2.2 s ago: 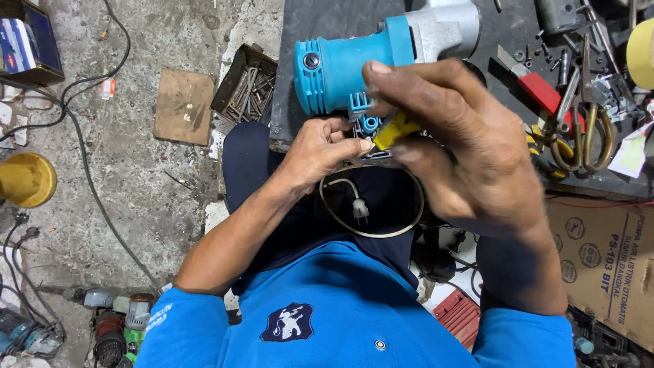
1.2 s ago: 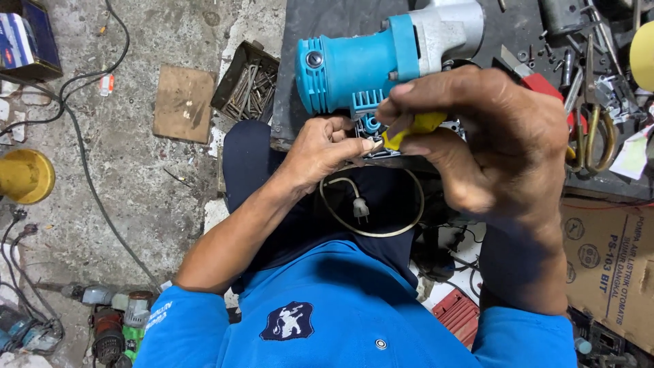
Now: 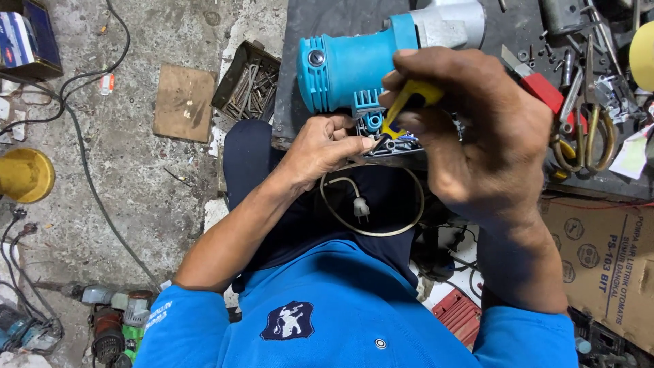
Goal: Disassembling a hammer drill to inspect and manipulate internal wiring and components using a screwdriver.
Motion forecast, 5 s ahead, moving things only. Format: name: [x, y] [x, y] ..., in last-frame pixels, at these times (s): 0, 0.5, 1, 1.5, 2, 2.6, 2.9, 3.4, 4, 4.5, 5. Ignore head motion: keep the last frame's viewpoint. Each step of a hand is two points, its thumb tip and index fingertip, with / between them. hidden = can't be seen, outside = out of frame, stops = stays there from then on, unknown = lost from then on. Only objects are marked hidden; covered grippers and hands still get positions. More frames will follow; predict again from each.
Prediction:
yellow and blue screwdriver: [404, 107] [428, 93] [429, 94] [416, 88] [407, 88] [414, 89] [398, 99] stops
left hand: [366, 144]/[366, 131] [355, 140]/[361, 127] [351, 139]/[356, 146] [355, 144]/[362, 128] stops
right hand: [405, 115]/[421, 60] [439, 84]/[473, 27] [440, 88]/[472, 29] [408, 83]/[446, 19] [389, 69]/[455, 21] [384, 79]/[424, 36] [407, 82]/[411, 46] [396, 75]/[407, 32] [398, 69]/[439, 19] [397, 73]/[410, 34] [397, 102]/[414, 46]

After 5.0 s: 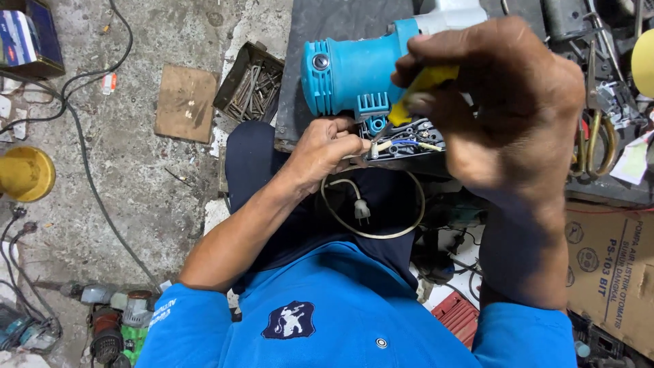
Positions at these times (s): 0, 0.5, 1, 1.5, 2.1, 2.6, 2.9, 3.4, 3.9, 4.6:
yellow and blue screwdriver: [410, 101] [409, 102] [416, 94] [405, 98] [420, 102] [400, 118] hidden hidden hidden hidden
teal and silver hammer drill: [380, 70] [371, 73] [382, 69] [364, 69] [347, 73] [348, 78] [331, 75] [339, 75] [332, 73] [348, 73]
left hand: [361, 146]/[369, 133] [361, 143]/[368, 137] [361, 144]/[369, 133] [368, 150]/[369, 138] [362, 152]/[363, 145] [366, 152]/[366, 139] [364, 150]/[364, 142] [364, 150]/[365, 134] [363, 152]/[357, 153] [363, 149]/[365, 132]
right hand: [406, 105]/[425, 52] [416, 94]/[403, 40] [412, 68]/[425, 22] [422, 102]/[398, 61] [420, 57]/[400, 102] [406, 73]/[387, 82] [386, 77]/[398, 108] [390, 37]/[384, 81] [385, 99]/[379, 132] [406, 54]/[389, 99]

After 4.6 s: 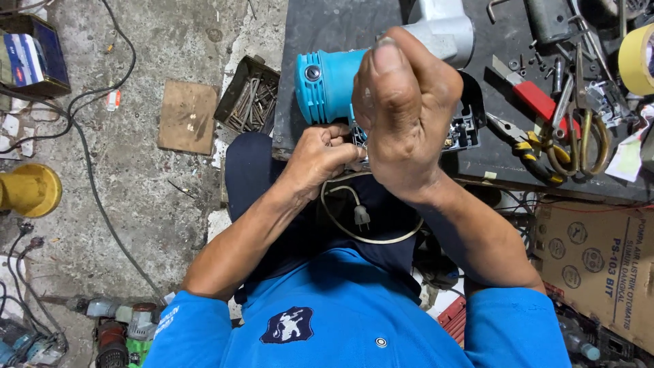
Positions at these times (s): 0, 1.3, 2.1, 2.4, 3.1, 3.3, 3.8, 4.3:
yellow and blue screwdriver: hidden [379, 148] [401, 129] [410, 122] hidden hidden hidden hidden
teal and silver hammer drill: [341, 80] [357, 78] [362, 73] [358, 72] [369, 67] [367, 59] [350, 63] [354, 75]
left hand: [358, 152]/[360, 137] [359, 149]/[363, 135] [358, 149]/[355, 149] [359, 146]/[359, 147] [360, 145]/[354, 149] [358, 150]/[358, 152] [365, 143]/[364, 146] [365, 136]/[363, 146]
right hand: [384, 59]/[375, 101] [435, 56]/[412, 98] [410, 148]/[421, 164] [415, 156]/[426, 165] [365, 135]/[374, 163] [369, 119]/[366, 148] [373, 102]/[368, 129] [397, 76]/[387, 107]

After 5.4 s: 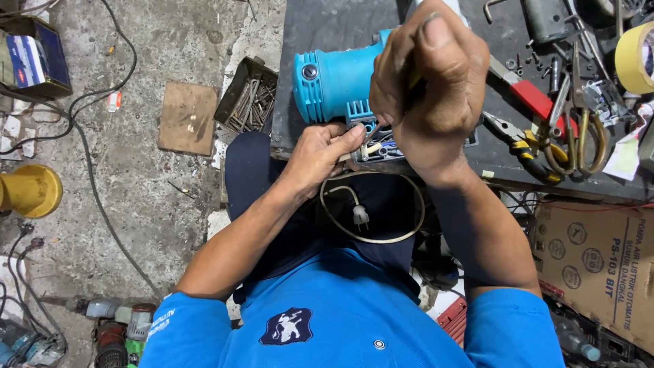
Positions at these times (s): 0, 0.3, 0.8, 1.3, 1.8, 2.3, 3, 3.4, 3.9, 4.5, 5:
yellow and blue screwdriver: [393, 110] [378, 102] [389, 86] [401, 69] [635, 106] [538, 150] [500, 114] stops
teal and silver hammer drill: [356, 78] [334, 80] [334, 78] [336, 81] [379, 79] [380, 78] [379, 80] [381, 78] stops
left hand: [360, 132]/[362, 147] [360, 134]/[366, 143] [359, 133]/[363, 146] [359, 132]/[360, 146] [362, 133]/[361, 151] [355, 128]/[351, 155] [346, 144]/[360, 141] [338, 144]/[329, 131] [360, 127]/[371, 119] stops
right hand: [438, 28]/[407, 64] [378, 55]/[364, 92] [373, 60]/[395, 93] [368, 37]/[362, 80] [653, 100]/outside [535, 168]/[551, 152] [475, 160]/[480, 148] [480, 160]/[493, 141] [452, 164]/[473, 135] [453, 167]/[476, 136] [383, 116]/[393, 114]

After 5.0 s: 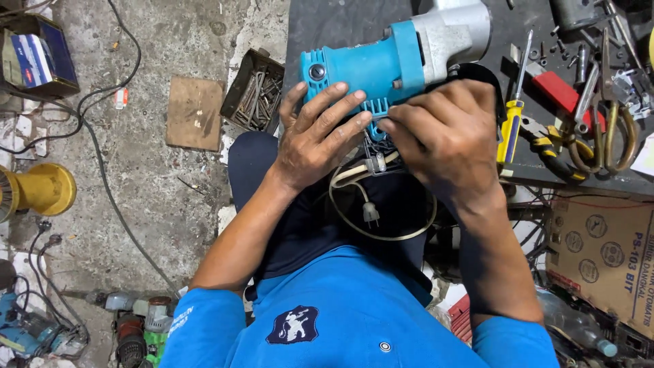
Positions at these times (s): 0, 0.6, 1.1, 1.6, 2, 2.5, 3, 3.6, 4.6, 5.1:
left hand: [364, 121]/[372, 112] [359, 126]/[373, 114] [369, 119]/[371, 118] [349, 137]/[353, 122] [356, 170]/[349, 147] [374, 181]/[360, 134] [372, 178]/[357, 143] [372, 175]/[368, 142] [364, 176]/[366, 142] [366, 176]/[366, 144]
right hand: [383, 115]/[395, 112] [392, 110]/[392, 110] [457, 149]/[450, 140] [463, 177]/[471, 161] [465, 183]/[459, 165] [381, 178]/[397, 147] [368, 179]/[381, 149] [364, 179]/[377, 151] stops

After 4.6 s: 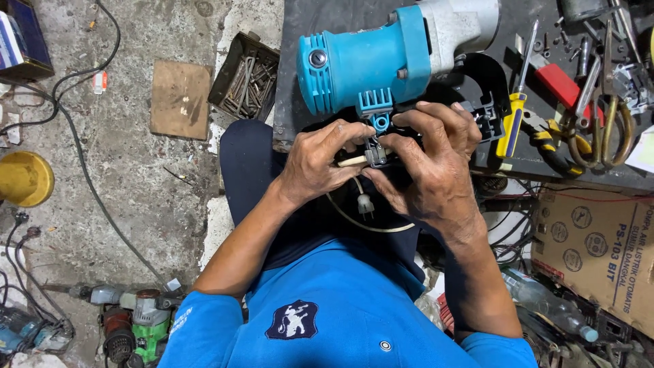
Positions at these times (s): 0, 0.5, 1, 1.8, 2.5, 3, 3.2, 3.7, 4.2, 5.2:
left hand: [365, 165]/[370, 128] [367, 164]/[369, 131] [365, 158]/[369, 131] [366, 157]/[376, 135] [367, 153]/[374, 139] [363, 151]/[375, 138] [364, 151]/[374, 139] [365, 152]/[373, 141] stops
right hand: [361, 168]/[382, 142] [362, 169]/[383, 141] [377, 169]/[385, 143] [407, 151]/[405, 139] [406, 137]/[410, 129] [407, 146]/[397, 132] [407, 152]/[389, 125] [408, 153]/[405, 135] [425, 156]/[412, 132] [429, 133]/[430, 126]

